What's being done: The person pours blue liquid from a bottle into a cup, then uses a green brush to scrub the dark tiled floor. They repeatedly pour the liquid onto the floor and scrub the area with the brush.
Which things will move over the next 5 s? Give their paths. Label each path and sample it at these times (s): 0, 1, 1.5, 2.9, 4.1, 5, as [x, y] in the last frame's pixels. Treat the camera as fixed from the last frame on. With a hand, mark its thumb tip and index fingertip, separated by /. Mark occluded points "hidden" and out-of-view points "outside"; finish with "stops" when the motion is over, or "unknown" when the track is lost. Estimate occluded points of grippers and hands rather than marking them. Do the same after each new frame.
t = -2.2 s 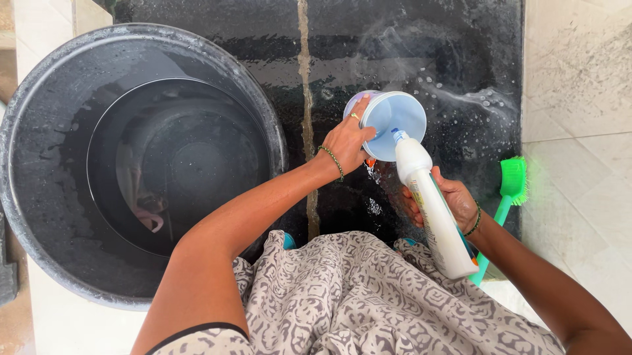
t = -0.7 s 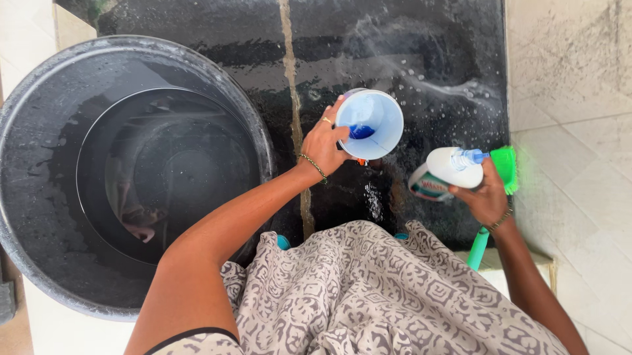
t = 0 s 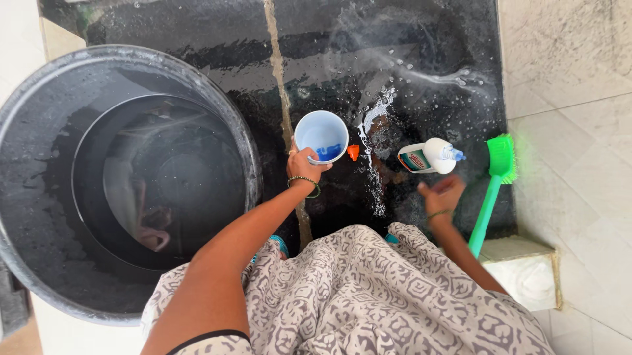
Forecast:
white cleaner bottle: [428, 157] [428, 157] [434, 157] [431, 160] [332, 104] [265, 63]
orange bottle cap: [354, 152] [440, 192] [465, 148] [452, 156] [296, 54] [206, 21]
left hand: [329, 166]/[315, 161] [388, 166]/[394, 143] [438, 168]/[452, 134] [442, 168]/[448, 144] [167, 151]/[171, 156] [161, 121]/[145, 124]
right hand: [420, 186]/[444, 180] [428, 200]/[442, 186] [461, 159]/[463, 145] [454, 142]/[451, 171] [305, 110]/[303, 66] [223, 73]/[228, 27]

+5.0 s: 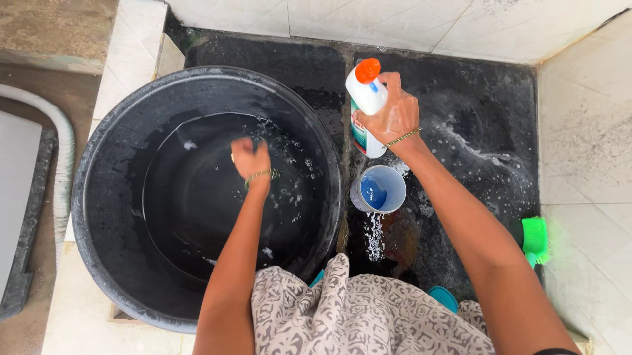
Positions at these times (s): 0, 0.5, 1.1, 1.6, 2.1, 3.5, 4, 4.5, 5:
white cleaner bottle: [367, 110] [363, 122] [365, 118] [365, 124] [368, 122] hidden hidden [374, 134] [380, 121]
orange bottle cap: [367, 70] [358, 55] [371, 59] [372, 75] [379, 92] [344, 140] [349, 152] [403, 109] [416, 90]
left hand: [266, 138]/[252, 137] [366, 129]/[362, 94] [373, 125]/[366, 99] [375, 132]/[368, 106] [373, 139]/[364, 106] [337, 126]/[346, 131] [292, 151]/[295, 151] [313, 130]/[322, 142] [285, 129]/[287, 128]
right hand: [356, 111]/[380, 78] [349, 108]/[364, 72] [450, 76]/[442, 76] [572, 42]/[531, 54] [364, 139]/[386, 81] [344, 150]/[340, 134] [350, 156]/[341, 142] [383, 117]/[390, 113] [390, 96]/[398, 97]

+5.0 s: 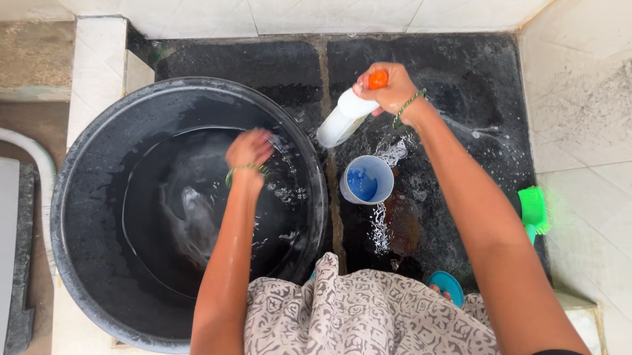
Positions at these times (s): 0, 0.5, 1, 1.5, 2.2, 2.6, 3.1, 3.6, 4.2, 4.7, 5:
white cleaner bottle: [347, 115] [346, 111] [348, 90] [339, 106] [336, 97] [347, 104] [344, 108] [336, 116] [335, 107] [316, 81] [310, 77]
orange bottle cap: [378, 79] [376, 68] [372, 60] [360, 57] [359, 55] [366, 50] [363, 58] [346, 78] [348, 74] [311, 43] [282, 24]
left hand: [256, 136]/[259, 134] [330, 100]/[335, 92] [363, 99]/[341, 85] [359, 110]/[342, 90] [356, 102]/[336, 87] [362, 108]/[345, 81] [275, 127]/[259, 125] [294, 100]/[311, 101] [344, 124]/[329, 86] [332, 92]/[304, 63] [327, 85]/[298, 56]
right hand: [353, 88]/[362, 88] [349, 63]/[361, 83] [347, 64]/[358, 56] [367, 64]/[357, 50] [354, 73]/[351, 51] [357, 103]/[351, 59] [347, 108]/[353, 70] [340, 119]/[341, 86] [343, 115]/[347, 74] [365, 109]/[372, 107] [361, 98]/[355, 96]

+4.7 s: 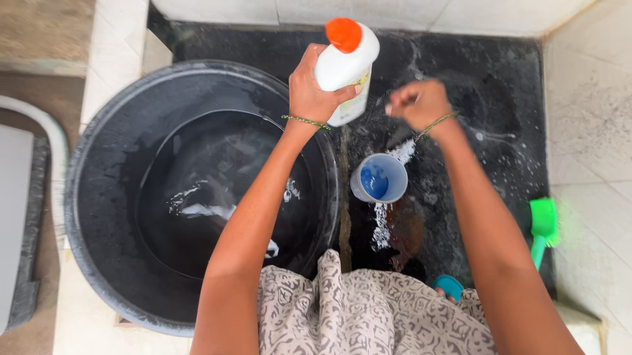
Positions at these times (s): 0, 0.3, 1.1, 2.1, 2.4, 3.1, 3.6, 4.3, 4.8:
light blue plastic cup: [380, 178] [380, 178] [380, 178] [380, 178] [375, 175] [380, 134] [467, 124] [525, 158] [500, 161]
white cleaner bottle: [348, 74] [344, 69] [253, 125] outside outside outside hidden hidden hidden
orange bottle cap: [344, 35] [318, 13] [176, 105] outside outside hidden hidden hidden hidden
green long-handled scrub brush: [539, 245] [539, 245] [539, 245] [539, 245] [539, 245] [539, 245] [539, 245] [539, 245] [526, 260]
left hand: [359, 86]/[334, 55] [357, 79]/[330, 47] [266, 139]/[218, 104] outside [199, 351]/[189, 347] [272, 159]/[283, 161] [345, 144]/[345, 146] [439, 195]/[432, 177] [431, 198]/[423, 181]
right hand: [388, 106]/[395, 105] [384, 95]/[378, 92] [358, 116]/[356, 109] [397, 129]/[393, 123] [400, 188]/[389, 175] [396, 162]/[397, 153] [451, 166]/[457, 153] [489, 204]/[519, 177] [508, 270]/[530, 276]

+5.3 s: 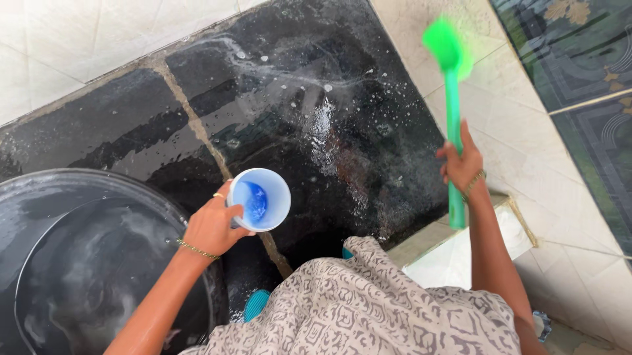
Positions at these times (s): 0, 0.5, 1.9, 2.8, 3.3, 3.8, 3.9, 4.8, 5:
light blue plastic cup: [259, 200] [236, 195] [239, 185] [195, 174] [195, 166] [193, 169] [193, 166] [233, 22] outside
green long-handled scrub brush: [453, 123] [436, 80] [347, 164] [248, 34] [252, 8] [238, 44] [255, 70] [382, 158] [379, 151]
left hand: [250, 234]/[240, 218] [231, 230]/[217, 217] [252, 209]/[232, 198] [206, 206]/[189, 202] [207, 200]/[190, 197] [202, 199]/[189, 195] [204, 198]/[187, 193] [235, 13]/[206, 3] outside
right hand: [450, 146]/[465, 122] [423, 116]/[436, 99] [355, 180]/[351, 173] [265, 69]/[269, 46] [242, 35]/[240, 33] [251, 83]/[255, 61] [266, 96]/[269, 74] [381, 181]/[379, 162] [373, 171]/[371, 152]

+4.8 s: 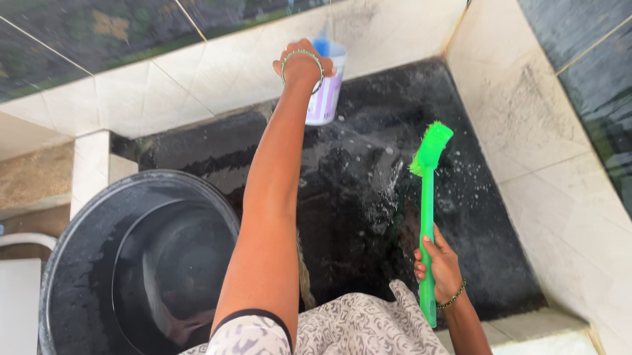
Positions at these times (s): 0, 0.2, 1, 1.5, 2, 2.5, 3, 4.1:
light blue plastic cup: [325, 84] [305, 56] [251, 178] stops
green long-handled scrub brush: [428, 217] [426, 209] [372, 104] [341, 61] [339, 47] [331, 58] [309, 61] [306, 73]
left hand: [329, 77]/[311, 69] [315, 66]/[289, 56] [257, 208]/[243, 199] stops
right hand: [423, 240]/[427, 222] [417, 227]/[422, 210] [368, 107]/[365, 111] [328, 67]/[325, 69] [324, 51]/[311, 61] [317, 59]/[307, 70] [298, 68]/[289, 80] [296, 71]/[303, 78]

